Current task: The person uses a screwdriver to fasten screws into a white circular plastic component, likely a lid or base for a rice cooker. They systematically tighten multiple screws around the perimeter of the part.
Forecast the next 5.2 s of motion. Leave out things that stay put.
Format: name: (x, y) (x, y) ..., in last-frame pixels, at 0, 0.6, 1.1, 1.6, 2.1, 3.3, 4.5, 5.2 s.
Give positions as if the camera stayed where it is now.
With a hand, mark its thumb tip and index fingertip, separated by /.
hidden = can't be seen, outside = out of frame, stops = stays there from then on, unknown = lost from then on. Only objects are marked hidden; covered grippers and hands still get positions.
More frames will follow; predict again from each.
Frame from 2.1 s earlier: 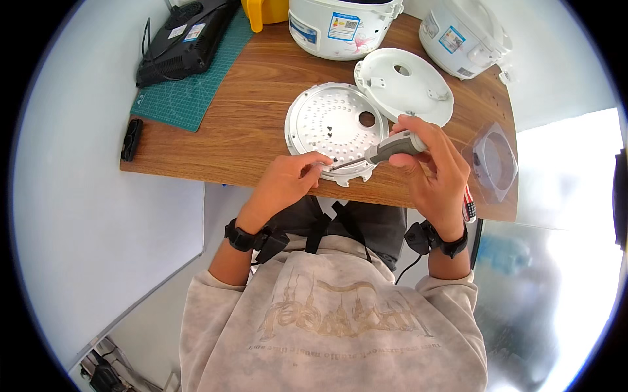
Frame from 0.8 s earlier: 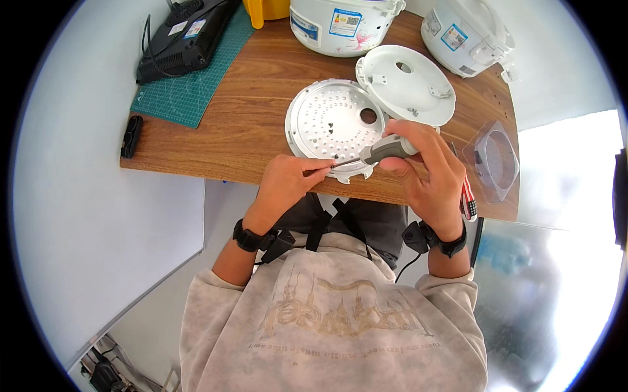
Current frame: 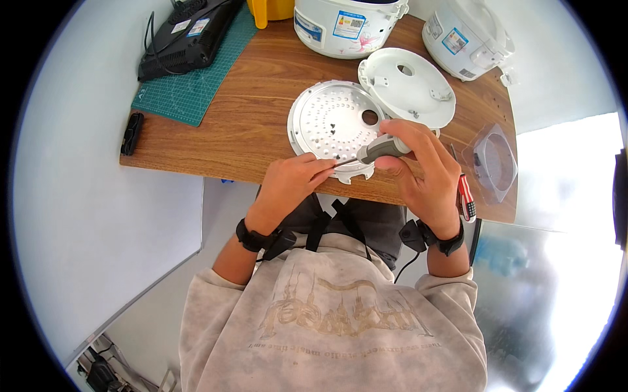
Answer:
gray-handled screwdriver: (375, 151) (364, 156) (357, 160) (378, 146) (393, 141) (395, 146) (379, 146) (377, 145)
small dark screw: (333, 168) hidden hidden (326, 151) (326, 156) (343, 157) (339, 165) (339, 165)
left hand: (328, 174)/(332, 163) (330, 171)/(329, 163) (335, 169)/(333, 162) (334, 170)/(332, 161) (336, 163)/(336, 150) (341, 171)/(343, 145) (334, 170)/(333, 162) (333, 171)/(336, 161)
right hand: (372, 161)/(383, 124) (379, 163)/(362, 133) (387, 169)/(342, 144) (406, 158)/(374, 128) (414, 141)/(411, 116) (396, 158)/(402, 111) (386, 154)/(379, 105) (382, 153)/(378, 102)

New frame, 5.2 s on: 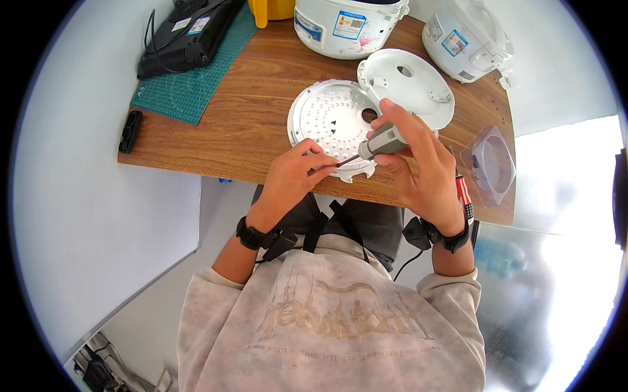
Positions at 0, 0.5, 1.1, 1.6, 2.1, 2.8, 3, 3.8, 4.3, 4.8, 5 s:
gray-handled screwdriver: (376, 145) (371, 144) (370, 144) (369, 144) (363, 147) (363, 151) (364, 151) (368, 150) (372, 149) (401, 150) (409, 153)
small dark screw: (337, 166) (335, 166) (335, 165) (337, 165) (335, 165) (335, 164) (335, 164) (337, 166) (336, 165) (350, 159) (358, 163)
right hand: (381, 153)/(377, 102) (378, 151)/(369, 103) (375, 152)/(366, 104) (378, 153)/(364, 109) (374, 156)/(351, 115) (367, 160)/(351, 120) (373, 160)/(352, 121) (382, 157)/(360, 125) (379, 156)/(368, 128) (402, 157)/(415, 120) (411, 161)/(427, 127)

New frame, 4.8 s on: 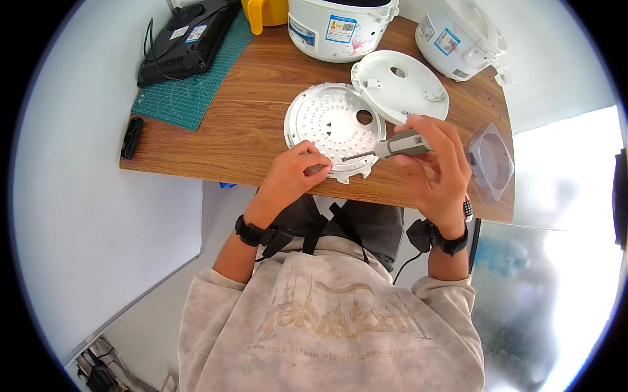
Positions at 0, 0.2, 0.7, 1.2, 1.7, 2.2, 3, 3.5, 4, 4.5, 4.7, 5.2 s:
gray-handled screwdriver: (392, 148) (401, 151) (391, 152) (373, 150) (364, 150) (353, 155) (350, 141) (351, 145) (343, 150) (345, 157) (345, 147) (343, 151)
small dark screw: (344, 160) (354, 163) (343, 167) (332, 166) (329, 167) (329, 168) (331, 173) (330, 174) (328, 174) stops
right hand: (394, 155)/(404, 118) (404, 159)/(417, 124) (394, 162)/(402, 122) (379, 158)/(379, 119) (372, 161)/(361, 120) (356, 169)/(351, 138) (327, 144)/(357, 123) (326, 150)/(345, 126) (348, 163)/(345, 140) (332, 135)/(365, 134) (334, 143)/(350, 124) (353, 165)/(348, 138)

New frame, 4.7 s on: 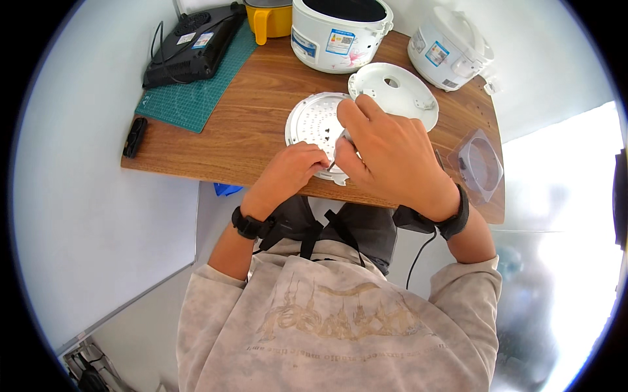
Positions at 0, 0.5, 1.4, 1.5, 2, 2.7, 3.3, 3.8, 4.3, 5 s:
gray-handled screwdriver: (345, 145) (344, 148) (346, 148) (345, 150) (352, 147) (357, 156) (353, 148) (357, 149) (353, 140) (351, 150)
left hand: (323, 164)/(323, 163) (322, 167)/(324, 163) (323, 166)/(323, 164) (323, 167)/(323, 164) (323, 167)/(324, 163) (323, 167)/(324, 164) (322, 167)/(324, 164) (323, 166)/(324, 164) (319, 168)/(321, 156) (308, 166)/(318, 144)
right hand: (336, 141)/(350, 125) (353, 161)/(349, 136) (357, 155)/(346, 133) (358, 160)/(346, 136) (347, 135)/(381, 131) (354, 146)/(381, 142) (353, 161)/(359, 138) (345, 155)/(373, 139) (344, 148)/(358, 127) (355, 164)/(347, 139)

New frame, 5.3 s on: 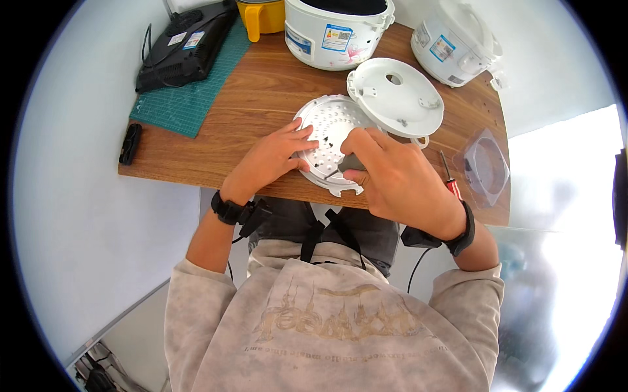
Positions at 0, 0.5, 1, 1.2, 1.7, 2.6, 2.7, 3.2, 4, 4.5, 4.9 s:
gray-handled screwdriver: (349, 164) (354, 167) (387, 157) (403, 153) (412, 159) (415, 164) (411, 169) (409, 170) (402, 174) (398, 173) (386, 176)
small dark screw: (325, 178) (325, 178) (348, 185) stops
small dark screw: hidden hidden (323, 148) (323, 148) (323, 155) (325, 159) (323, 158) (332, 160) (331, 161) (325, 160) (312, 157)
left hand: (305, 167)/(316, 145) (306, 168)/(312, 144) (315, 180)/(306, 154) (322, 185)/(310, 161) (321, 176)/(320, 169) (316, 160)/(319, 156) (313, 158)/(316, 155) (318, 160)/(319, 155) (319, 163)/(316, 157) (317, 164)/(314, 156) (313, 162)/(311, 150)
right hand: (356, 175)/(350, 150) (354, 177)/(361, 157) (391, 166)/(399, 146) (405, 161)/(417, 141) (415, 166)/(426, 148) (421, 177)/(435, 158) (418, 183)/(432, 162) (415, 185)/(433, 166) (409, 190)/(420, 177) (409, 189)/(417, 181) (407, 193)/(407, 189)

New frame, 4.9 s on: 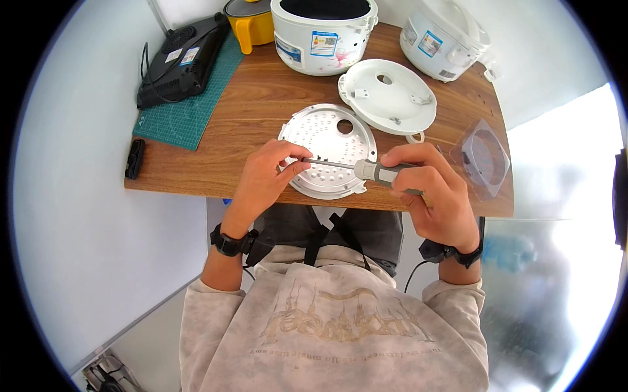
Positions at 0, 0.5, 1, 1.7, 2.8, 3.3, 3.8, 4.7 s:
gray-handled screwdriver: (376, 172) (374, 170) (375, 174) (382, 169) (384, 164) (368, 164) (348, 154) (331, 147)
small dark screw: (304, 160) (297, 159) (297, 160) (300, 163) (300, 158) (302, 161) (295, 164) (285, 169)
left hand: (308, 166)/(307, 154) (302, 165)/(301, 156) (301, 166)/(303, 157) (302, 168)/(304, 159) (301, 163)/(302, 152) (300, 165)/(301, 154) (301, 168)/(300, 158) (296, 173)/(298, 159)
right hand: (400, 188)/(396, 184) (396, 185)/(395, 183) (406, 194)/(397, 194) (407, 185)/(408, 179) (409, 177)/(412, 174) (390, 183)/(384, 165) (350, 172)/(358, 136) (340, 155)/(338, 131)

